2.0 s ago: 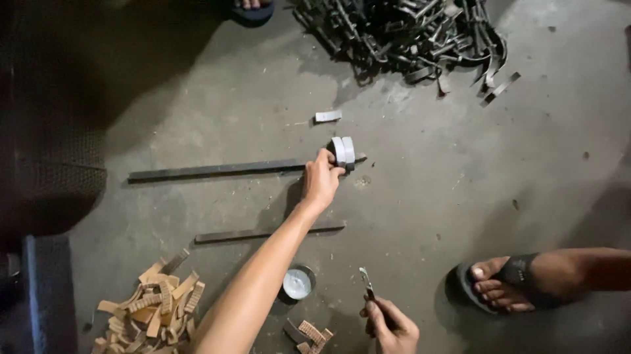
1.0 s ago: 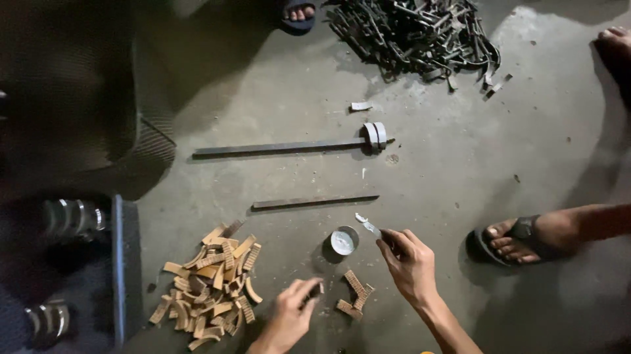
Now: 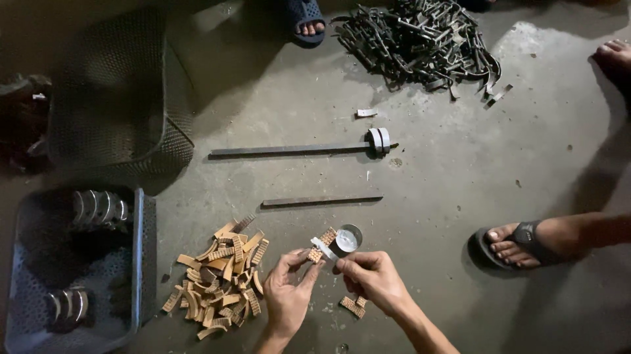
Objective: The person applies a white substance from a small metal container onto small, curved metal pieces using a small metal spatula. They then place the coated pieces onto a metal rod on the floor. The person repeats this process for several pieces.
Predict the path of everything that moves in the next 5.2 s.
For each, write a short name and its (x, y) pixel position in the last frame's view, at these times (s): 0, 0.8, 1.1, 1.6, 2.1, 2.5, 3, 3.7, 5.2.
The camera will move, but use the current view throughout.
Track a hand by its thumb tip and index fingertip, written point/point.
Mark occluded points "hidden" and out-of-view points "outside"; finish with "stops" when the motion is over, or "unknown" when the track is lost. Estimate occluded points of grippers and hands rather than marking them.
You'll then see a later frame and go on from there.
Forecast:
small metal spatula: (328, 253) (345, 239) (365, 222) (337, 215) (329, 242) (336, 248) (346, 244) (361, 233) (333, 253)
left hand: (321, 269)/(309, 258) (322, 268)/(310, 261) (315, 263)/(316, 243) (331, 270)/(317, 247) (323, 260)/(314, 249) (315, 261)/(306, 249) (313, 262)/(304, 248) (317, 266)/(309, 256) (322, 264)/(310, 247)
right hand: (340, 263)/(336, 275) (355, 252)/(351, 253) (369, 244)/(363, 238) (342, 237)/(338, 230) (338, 258)/(336, 244) (346, 262)/(344, 248) (354, 256)/(350, 257) (370, 247)/(368, 259) (344, 262)/(337, 270)

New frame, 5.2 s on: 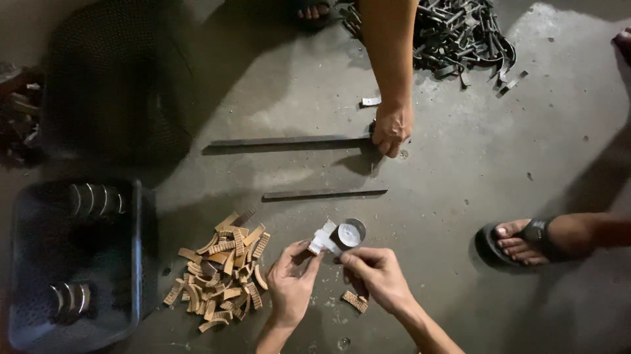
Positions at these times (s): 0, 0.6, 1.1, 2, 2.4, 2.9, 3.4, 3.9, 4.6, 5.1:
small metal spatula: (334, 248) (342, 245) (395, 248) (367, 243) (361, 255) (366, 251) (364, 253) (367, 250) (358, 254) (376, 234)
curved tan brake lining: (322, 238) (325, 239) (376, 184) (424, 168) stops
curved tan brake lining: (355, 301) (355, 301) (355, 301) (355, 301) (355, 301) (355, 301) (322, 299) (313, 252) (333, 241) (337, 249)
left hand: (322, 260)/(310, 242) (322, 261)/(313, 251) (367, 197)/(367, 184) (342, 262)/(329, 217) (348, 261)/(337, 219) (344, 295)/(344, 279) (321, 307)/(322, 297) (310, 270)/(303, 257) (333, 265)/(321, 253) (331, 268)/(323, 254)
right hand: (345, 258)/(338, 266) (352, 257)/(349, 254) (403, 263)/(397, 265) (383, 251)/(388, 255) (372, 259)/(374, 266) (374, 262)/(373, 254) (376, 265)/(377, 249) (378, 265)/(374, 260) (366, 269)/(361, 272) (384, 253)/(381, 248)

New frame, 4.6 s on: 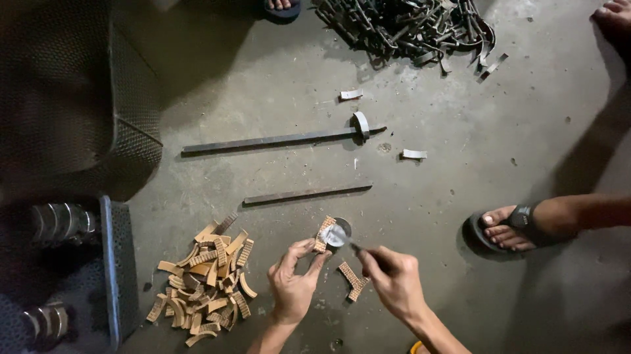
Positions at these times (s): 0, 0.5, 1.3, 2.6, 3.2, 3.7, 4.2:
small metal spatula: (351, 245) (368, 223) (346, 215) (379, 229) (361, 257) (356, 250) (351, 241)
curved tan brake lining: (324, 234) (329, 241) (336, 249) (310, 210) (338, 95) stops
left hand: (327, 257)/(313, 246) (325, 260)/(316, 247) (330, 270)/(325, 252) (304, 225)/(297, 215) (316, 104)/(311, 96) (75, 323)/(75, 324) (109, 323)/(112, 326)
right hand: (359, 259)/(355, 262) (377, 242)/(374, 237) (354, 237)/(349, 234) (387, 244)/(384, 240) (372, 268)/(372, 264) unknown

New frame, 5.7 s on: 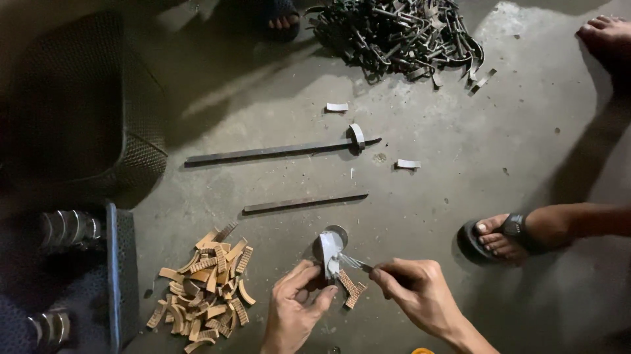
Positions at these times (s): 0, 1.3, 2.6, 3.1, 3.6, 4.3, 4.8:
small metal spatula: (359, 265) (364, 268) (370, 243) (359, 242) (347, 240) (355, 241) (345, 263)
curved metal brake shoe: (330, 254) (346, 285) (339, 137) (347, 137) stops
curved metal brake shoe: hidden hidden hidden hidden hidden (310, 243) (333, 248)
left hand: (336, 290)/(330, 279) (332, 322)/(337, 304) (338, 160)/(336, 158) (119, 304)/(118, 304) (120, 326)/(118, 334) (308, 275)/(314, 263) (338, 285)/(336, 266)
right hand: (375, 278)/(370, 280) (380, 277)/(379, 289) (378, 261)/(375, 255) unknown

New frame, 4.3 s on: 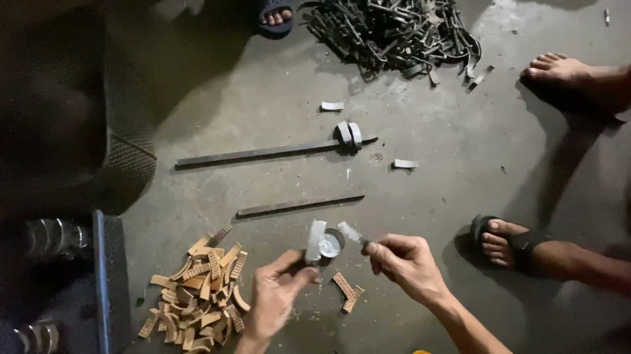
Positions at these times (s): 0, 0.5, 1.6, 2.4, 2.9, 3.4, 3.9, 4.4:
small metal spatula: (358, 239) (347, 261) (356, 260) (360, 266) (364, 262) (370, 233) (374, 255) (366, 250)
curved metal brake shoe: (314, 242) (336, 248) (335, 254) (344, 264) (349, 278) (328, 246) (343, 133) (345, 134)
left hand: (310, 273)/(316, 261) (341, 283)/(339, 265) (340, 290)/(338, 274) (342, 299)/(342, 283) (339, 312)/(341, 289) (323, 274)/(324, 261) (342, 151)/(336, 141) (296, 223)/(296, 216)
right hand: (370, 249)/(364, 256) (361, 268)/(361, 281) (370, 271)/(365, 276) (375, 276)/(372, 280) (380, 269)/(380, 281) (379, 256)/(376, 246) (383, 273)/(381, 267) (377, 270)/(375, 261)

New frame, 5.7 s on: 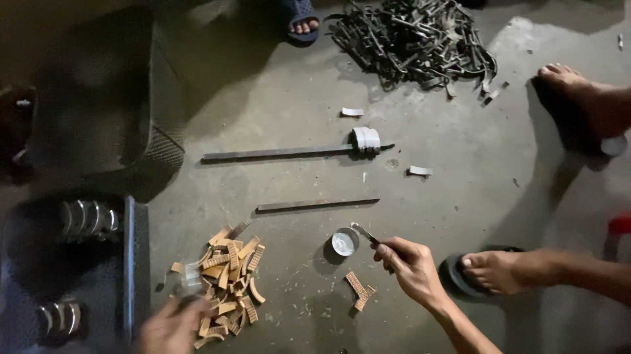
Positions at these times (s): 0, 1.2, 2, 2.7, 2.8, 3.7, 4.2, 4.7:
small metal spatula: (367, 235) (367, 272) (370, 264) (389, 234) (385, 240) (392, 257) (377, 253) (351, 263)
curved metal brake shoe: (191, 281) (350, 249) (360, 276) (349, 200) (346, 175) (362, 143) stops
curved tan brake lining: (356, 285) (356, 285) (356, 285) (356, 285) (356, 285) (356, 285) (354, 284) (346, 256)
left hand: (199, 310)/(196, 297) (351, 288)/(349, 270) (346, 306)/(348, 290) (337, 231)/(341, 224) (337, 203)/(339, 194) (340, 287)/(352, 277) (345, 292)/(342, 284) (347, 281)/(334, 269)
right hand: (378, 250)/(372, 253) (382, 281)/(380, 280) (384, 271)/(384, 284) (395, 257)/(392, 244) (391, 263)/(389, 249) (399, 271)/(402, 260) (388, 267)/(379, 268) (366, 275)/(363, 287)

